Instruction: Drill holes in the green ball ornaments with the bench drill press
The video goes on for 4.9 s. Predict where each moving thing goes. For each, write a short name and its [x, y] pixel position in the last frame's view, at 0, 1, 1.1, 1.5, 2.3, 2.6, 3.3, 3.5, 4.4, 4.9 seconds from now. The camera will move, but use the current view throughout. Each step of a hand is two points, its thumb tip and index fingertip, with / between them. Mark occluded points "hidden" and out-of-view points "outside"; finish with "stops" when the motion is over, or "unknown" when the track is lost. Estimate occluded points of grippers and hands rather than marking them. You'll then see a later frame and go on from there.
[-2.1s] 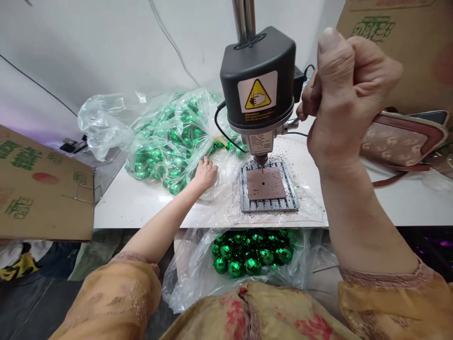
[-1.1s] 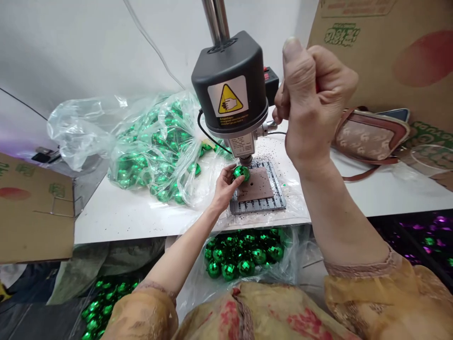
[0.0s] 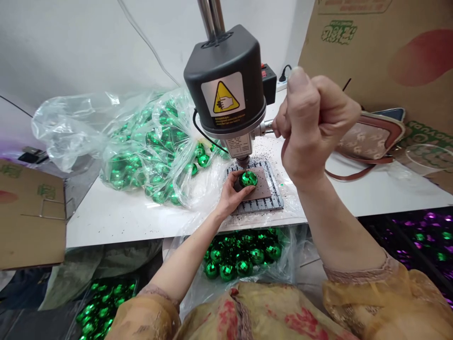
drill press feed lever: [280, 125] [281, 138] [281, 139] [280, 128] [275, 126] [274, 124] [276, 123] [276, 123] [277, 121] [278, 125]
green faceted ball ornament: [204, 161] [204, 161] [204, 161] [204, 161] [204, 161] [202, 159] [225, 186] [232, 181] [241, 179] [247, 182]
left hand: [255, 185]/[245, 173] [255, 186]/[245, 173] [255, 185]/[245, 173] [254, 184]/[244, 173] [221, 225]/[228, 220] [205, 166]/[210, 157] [235, 184]/[230, 172] [239, 181]/[233, 172] [248, 182]/[240, 172] [255, 186]/[245, 172]
right hand: [295, 71]/[300, 129] [289, 140]/[301, 165] [287, 146]/[301, 167] [291, 88]/[292, 140] [297, 61]/[301, 117] [295, 60]/[298, 122] [295, 61]/[299, 120] [296, 61]/[295, 120] [292, 46]/[294, 114] unknown

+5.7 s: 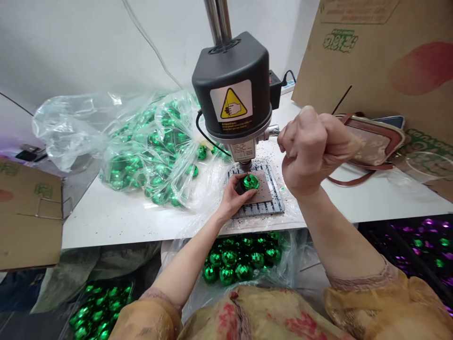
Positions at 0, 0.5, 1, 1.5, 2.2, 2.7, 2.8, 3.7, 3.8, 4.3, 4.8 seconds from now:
drill press feed lever: [285, 137] [285, 143] [286, 145] [284, 133] [283, 128] [283, 127] [283, 128] [287, 129] stops
green faceted ball ornament: [251, 183] [250, 183] [251, 183] [255, 248] hidden hidden hidden hidden hidden hidden hidden
green faceted ball ornament: [193, 171] [193, 171] [193, 171] [193, 171] [196, 165] [198, 161] [207, 168] [230, 182] [234, 182] [243, 182] [250, 184]
left hand: [257, 189]/[247, 175] [257, 189]/[248, 176] [257, 189]/[247, 176] [258, 252]/[253, 237] [203, 177]/[210, 173] [204, 159]/[204, 154] [201, 158]/[206, 154] [230, 177]/[227, 173] [234, 177]/[228, 175] [249, 184]/[238, 175] [260, 190]/[248, 176]
right hand: [306, 113]/[305, 155] [296, 140]/[309, 169] [293, 143]/[302, 172] [308, 65]/[303, 110] [302, 62]/[305, 119] [304, 62]/[302, 122] [304, 61]/[304, 122] [306, 69]/[302, 126] [307, 69]/[303, 126] [308, 67]/[304, 125] [307, 73]/[308, 128]

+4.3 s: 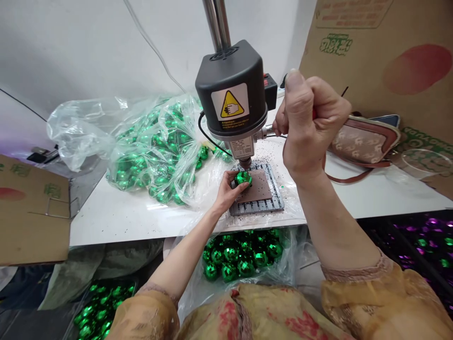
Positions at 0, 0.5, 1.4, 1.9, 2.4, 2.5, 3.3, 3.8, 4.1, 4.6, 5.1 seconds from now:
drill press feed lever: [280, 126] [279, 126] [281, 140] [281, 144] [279, 126] [278, 127] [276, 126] [276, 123] [278, 122] stops
green faceted ball ornament: [243, 179] [250, 181] [250, 181] [249, 181] [244, 200] [254, 232] hidden hidden hidden hidden hidden
green faceted ball ornament: [203, 153] [203, 153] [203, 153] [203, 153] [203, 153] [203, 153] [203, 153] [204, 154] [222, 168] [240, 180] [246, 180]
left hand: [249, 182]/[238, 174] [259, 187]/[248, 174] [258, 187]/[248, 174] [258, 187]/[247, 174] [255, 206]/[242, 192] [263, 238]/[254, 219] [216, 185]/[222, 185] [208, 162]/[206, 156] [215, 162]/[218, 158] [243, 183]/[238, 172] [251, 184]/[244, 172]
right hand: [292, 72]/[295, 122] [292, 77]/[299, 125] [290, 137]/[300, 162] [285, 153]/[299, 172] [289, 66]/[296, 107] [290, 70]/[295, 107] [289, 67]/[293, 115] [291, 66]/[288, 120] [292, 66]/[289, 120] [291, 67]/[294, 119] [294, 67]/[295, 122]

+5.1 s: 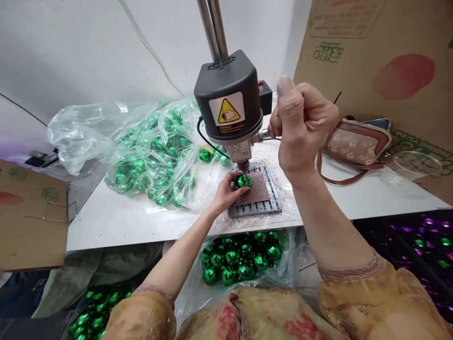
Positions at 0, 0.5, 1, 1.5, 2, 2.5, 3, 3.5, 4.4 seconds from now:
drill press feed lever: [275, 128] [274, 129] [275, 140] [275, 144] [276, 148] [273, 136] stops
green faceted ball ornament: [244, 182] [247, 184] [249, 184] [248, 184] [248, 184] [245, 207] [256, 252] hidden hidden
green faceted ball ornament: [205, 155] [205, 155] [205, 155] [205, 155] [205, 155] [205, 155] [205, 155] [206, 157] [233, 181]
left hand: [249, 187]/[242, 174] [254, 189]/[245, 176] [256, 190]/[246, 177] [256, 189]/[246, 177] [256, 189]/[246, 177] [255, 213]/[244, 200] [262, 260]/[266, 248] [206, 161]/[209, 154] [236, 181]/[231, 174]
right hand: [284, 79]/[289, 127] [283, 82]/[290, 126] [288, 114]/[293, 151] [284, 138]/[297, 164] [280, 156]/[294, 175] [278, 92]/[290, 130] [284, 94]/[293, 130] [283, 94]/[289, 139] [284, 95]/[288, 137]

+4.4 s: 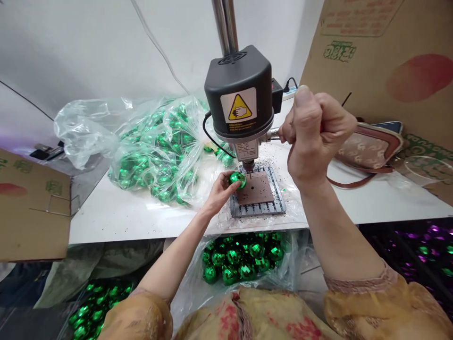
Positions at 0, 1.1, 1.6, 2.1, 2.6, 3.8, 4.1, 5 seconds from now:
drill press feed lever: [286, 132] [287, 138] [286, 141] [287, 147] [288, 132] [283, 129] [283, 129] [287, 132]
green faceted ball ornament: [238, 180] [252, 183] [253, 183] [253, 183] [252, 184] hidden hidden hidden
green faceted ball ornament: [228, 161] [228, 161] [228, 161] [228, 161] [228, 161] [228, 161] [224, 159] [244, 183]
left hand: [240, 181]/[235, 173] [258, 190]/[250, 175] [258, 189]/[250, 176] [258, 189]/[250, 176] [258, 188]/[249, 176] [217, 162]/[222, 155] [230, 165]/[231, 153] [246, 182]/[239, 173]
right hand: [302, 90]/[300, 136] [302, 109]/[304, 149] [299, 134]/[307, 161] [292, 152]/[304, 172] [303, 90]/[299, 136] [302, 76]/[300, 127] [303, 77]/[300, 128] [306, 80]/[299, 132]

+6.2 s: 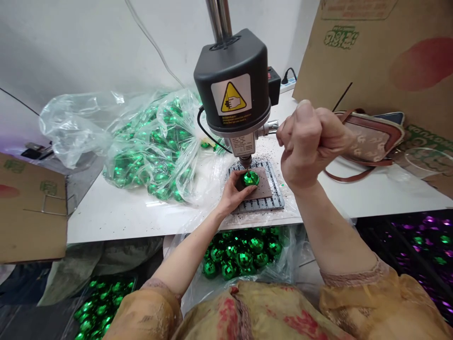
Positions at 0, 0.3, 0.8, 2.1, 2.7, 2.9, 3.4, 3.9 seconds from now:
drill press feed lever: [285, 133] [284, 136] [284, 141] [281, 126] [276, 122] [275, 120] [277, 123] [282, 123]
green faceted ball ornament: [251, 179] [251, 180] [250, 180] [236, 247] hidden hidden hidden hidden
green faceted ball ornament: [220, 147] [220, 147] [220, 147] [220, 147] [220, 147] [216, 148] [223, 178] [242, 179]
left hand: [257, 186]/[247, 173] [257, 185]/[247, 173] [257, 186]/[248, 173] [246, 247]/[244, 236] [222, 154]/[221, 146] [226, 149]/[222, 144] [225, 173]/[222, 168] [245, 179]/[239, 170]
right hand: [302, 108]/[302, 150] [299, 121]/[303, 154] [292, 142]/[305, 166] [303, 61]/[305, 103] [297, 58]/[296, 116] [295, 58]/[295, 118] [299, 61]/[299, 117] [305, 62]/[300, 118]

